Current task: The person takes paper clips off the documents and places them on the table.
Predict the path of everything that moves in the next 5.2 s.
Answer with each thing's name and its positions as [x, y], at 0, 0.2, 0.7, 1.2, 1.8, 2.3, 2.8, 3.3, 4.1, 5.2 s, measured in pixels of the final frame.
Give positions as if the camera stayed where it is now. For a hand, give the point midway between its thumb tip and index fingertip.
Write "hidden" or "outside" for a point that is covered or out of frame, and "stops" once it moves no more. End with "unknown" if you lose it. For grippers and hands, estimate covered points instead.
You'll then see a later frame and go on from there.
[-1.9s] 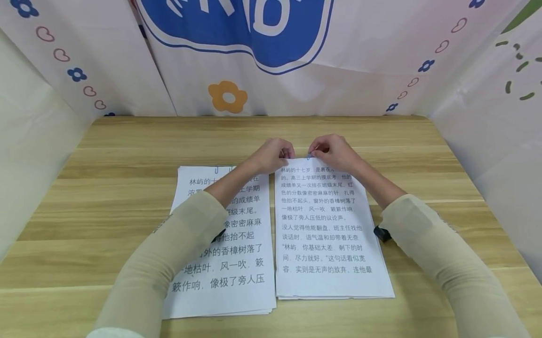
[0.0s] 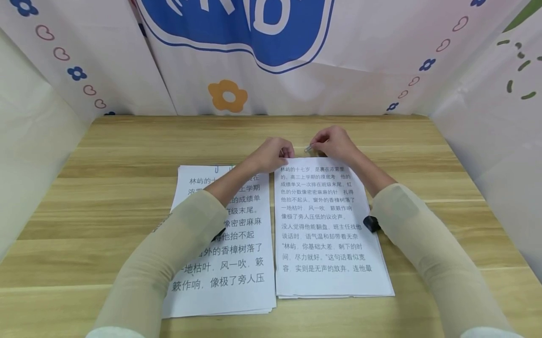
left hand: [282, 161] [282, 161] [283, 161] [283, 161] [283, 161] [283, 162] [282, 162] [281, 162] [258, 158] [236, 160]
right hand: [304, 146] [304, 146] [302, 145] [303, 145] [303, 147] [302, 148] [303, 148] [300, 149] [287, 153] [260, 162]

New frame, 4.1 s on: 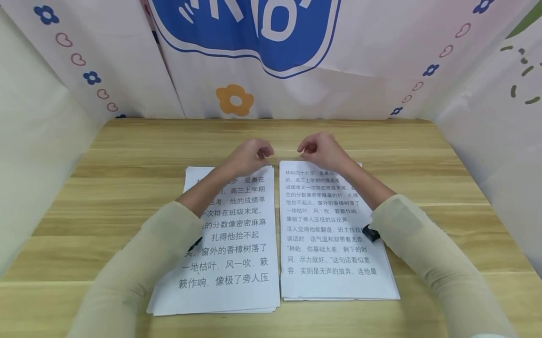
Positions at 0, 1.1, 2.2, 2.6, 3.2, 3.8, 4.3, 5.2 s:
left hand: [264, 160] [242, 162] [208, 166] [201, 168] [197, 169] [194, 171] stops
right hand: [292, 155] [265, 163] [258, 166] [256, 168] [255, 169] [255, 169] [255, 169] [246, 163]

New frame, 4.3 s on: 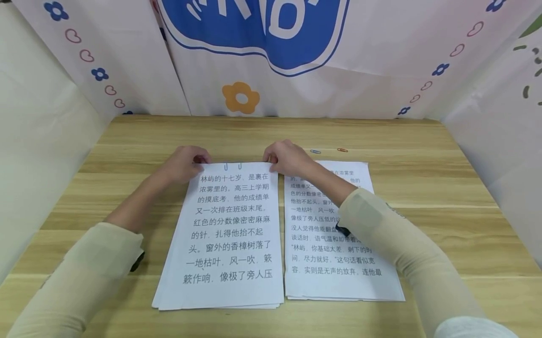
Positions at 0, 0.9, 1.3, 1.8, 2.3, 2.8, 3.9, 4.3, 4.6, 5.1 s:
right hand: [260, 168] [252, 161] [245, 160] [236, 159] stops

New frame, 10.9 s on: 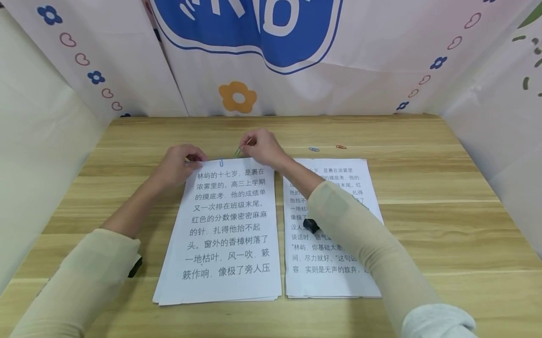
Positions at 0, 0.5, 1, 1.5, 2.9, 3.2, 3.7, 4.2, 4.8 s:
green paper clip: [237, 152] [241, 150] [248, 148] stops
wooden toothpick: [247, 143] [251, 141] [257, 140] [259, 140] [258, 143] [259, 143] hidden hidden hidden
right hand: [234, 149] [237, 147] [244, 145] stops

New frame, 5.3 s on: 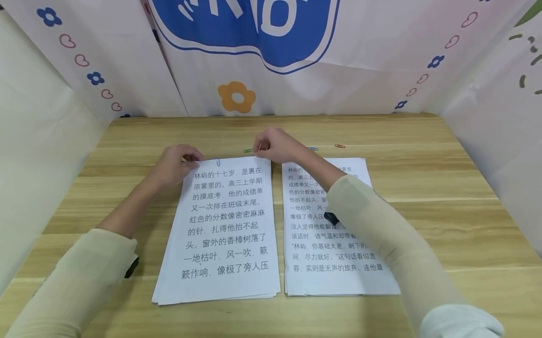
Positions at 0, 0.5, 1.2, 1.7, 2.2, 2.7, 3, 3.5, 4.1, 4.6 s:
left hand: [193, 162] [192, 162] [196, 160] [203, 160] [207, 158] stops

